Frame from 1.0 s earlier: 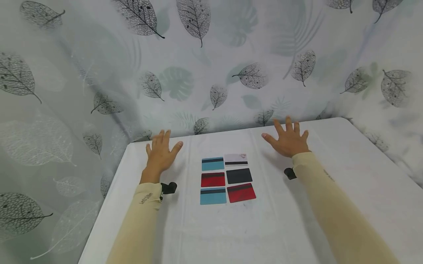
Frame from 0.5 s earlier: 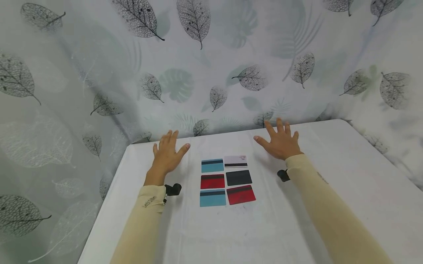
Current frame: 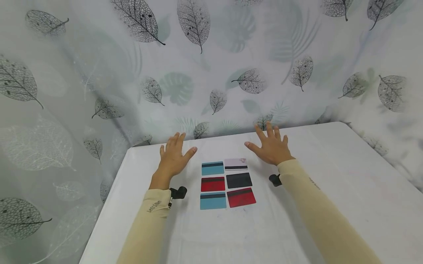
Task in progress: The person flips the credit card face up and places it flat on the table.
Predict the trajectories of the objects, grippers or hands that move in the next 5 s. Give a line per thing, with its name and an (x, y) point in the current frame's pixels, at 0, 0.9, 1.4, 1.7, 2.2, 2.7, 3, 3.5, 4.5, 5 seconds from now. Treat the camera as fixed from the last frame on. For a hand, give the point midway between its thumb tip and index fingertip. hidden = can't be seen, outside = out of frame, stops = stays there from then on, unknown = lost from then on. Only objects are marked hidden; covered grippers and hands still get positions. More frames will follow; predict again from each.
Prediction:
right hand: (253, 134) (238, 143) (231, 148) (228, 150) (224, 155) (222, 158) (221, 161) (220, 164) stops

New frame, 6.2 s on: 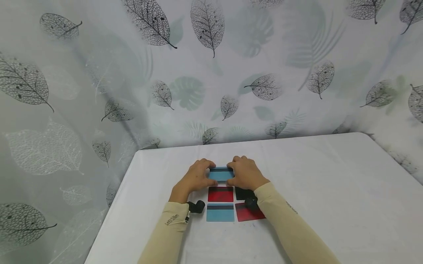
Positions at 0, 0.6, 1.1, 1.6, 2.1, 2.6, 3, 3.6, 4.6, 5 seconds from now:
left hand: (218, 175) (218, 174) (217, 172) (217, 171) (217, 169) (218, 169) (218, 167) (218, 166) (221, 167) (222, 168)

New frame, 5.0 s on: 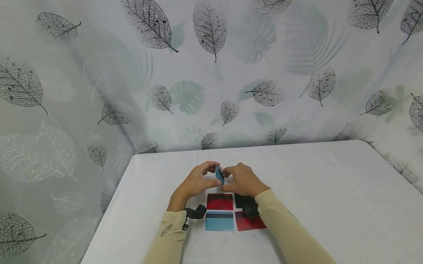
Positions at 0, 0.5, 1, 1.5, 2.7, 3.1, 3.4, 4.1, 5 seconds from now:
right hand: (223, 181) (223, 182) (223, 182) (225, 173) (223, 176) (225, 176) (226, 176) (228, 178) (229, 179)

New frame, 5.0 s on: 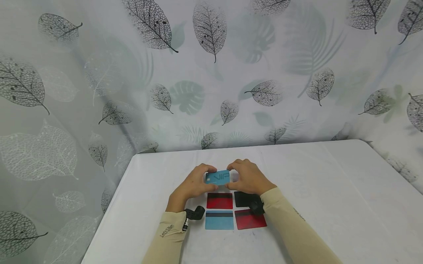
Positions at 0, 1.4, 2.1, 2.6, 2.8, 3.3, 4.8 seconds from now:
left hand: (219, 179) (218, 179) (217, 178) (216, 178) (216, 178) (217, 177) (239, 171)
right hand: (229, 178) (227, 178) (227, 176) (227, 174) (227, 172) (235, 172) (247, 179)

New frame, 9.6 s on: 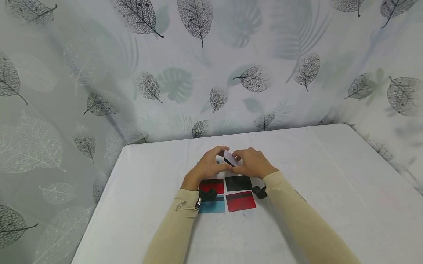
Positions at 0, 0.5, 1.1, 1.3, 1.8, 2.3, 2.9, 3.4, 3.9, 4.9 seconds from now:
right hand: (233, 164) (232, 164) (233, 163) (237, 157) (234, 155) (235, 159) (237, 158) (237, 160) (237, 162) (241, 163)

